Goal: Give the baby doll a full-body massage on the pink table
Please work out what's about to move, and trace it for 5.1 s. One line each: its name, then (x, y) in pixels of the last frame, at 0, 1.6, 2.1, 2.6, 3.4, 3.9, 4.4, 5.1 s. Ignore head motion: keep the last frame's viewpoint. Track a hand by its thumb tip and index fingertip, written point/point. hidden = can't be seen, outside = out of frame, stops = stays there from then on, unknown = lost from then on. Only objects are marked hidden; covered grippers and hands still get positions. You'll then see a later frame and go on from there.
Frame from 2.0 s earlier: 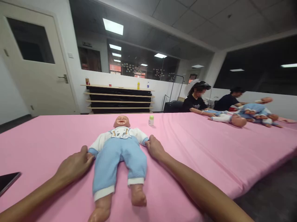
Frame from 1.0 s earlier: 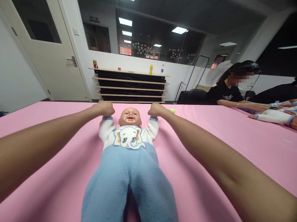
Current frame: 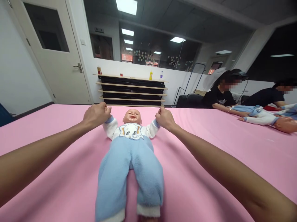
left hand: (111, 108)/(107, 112) (123, 120)/(120, 119) (118, 112)/(115, 115) unknown
right hand: (160, 114)/(159, 112) (145, 121)/(147, 121) (149, 115)/(150, 116) (164, 138)/(165, 138) (167, 125)/(166, 125) (149, 116)/(150, 117) (147, 120)/(148, 121) (162, 131)/(163, 129)

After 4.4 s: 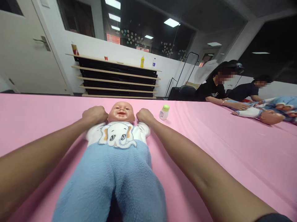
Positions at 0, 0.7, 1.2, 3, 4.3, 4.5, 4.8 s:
baby doll in blue and white elephant outfit: (116, 154) (120, 142) (119, 140) (119, 144) (118, 149) stops
left hand: (107, 117)/(103, 117) (53, 148)/(47, 156) (54, 182)/(47, 184) (32, 148)/(24, 148) unknown
right hand: (140, 116)/(141, 117) (163, 136)/(164, 131) (167, 155)/(169, 155) (183, 131)/(183, 127) outside outside outside

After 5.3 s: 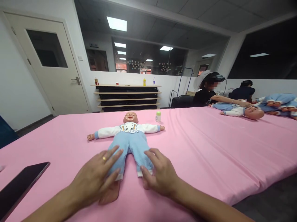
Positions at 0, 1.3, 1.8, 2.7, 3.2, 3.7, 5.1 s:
left hand: (117, 170)/(124, 150) (130, 156)/(128, 142) (116, 130)/(115, 127) (152, 106)/(155, 111) (149, 111)/(153, 113) (129, 112)/(134, 112) (132, 137)/(132, 127)
right hand: (143, 167)/(143, 152) (137, 160)/(135, 144) (150, 132)/(148, 131) (161, 116)/(160, 108) (154, 115)/(154, 107) unknown

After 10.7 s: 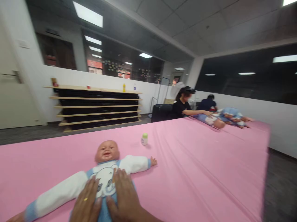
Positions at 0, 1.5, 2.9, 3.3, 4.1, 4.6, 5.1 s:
left hand: (99, 203)/(100, 184) (101, 202)/(101, 180) (106, 212)/(108, 184) (108, 203)/(113, 181) (96, 206)/(97, 183) (100, 200)/(101, 180) (94, 200)/(91, 181)
right hand: (107, 202)/(114, 174) (94, 211)/(98, 182) (105, 201)/(111, 175) outside/(116, 195) (102, 204)/(111, 174) outside/(118, 189) (102, 204)/(103, 180)

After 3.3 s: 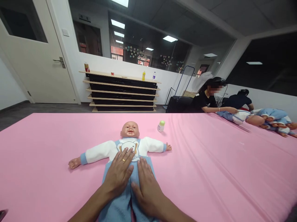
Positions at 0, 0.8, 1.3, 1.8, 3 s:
left hand: (132, 167)/(136, 153) (124, 166)/(125, 150) (126, 163)/(128, 150) (122, 162)/(120, 148) (121, 161)/(119, 148)
right hand: (134, 184)/(138, 163) (129, 165)/(134, 147) (132, 181)/(140, 159) (129, 165)/(129, 149) (126, 169)/(127, 153)

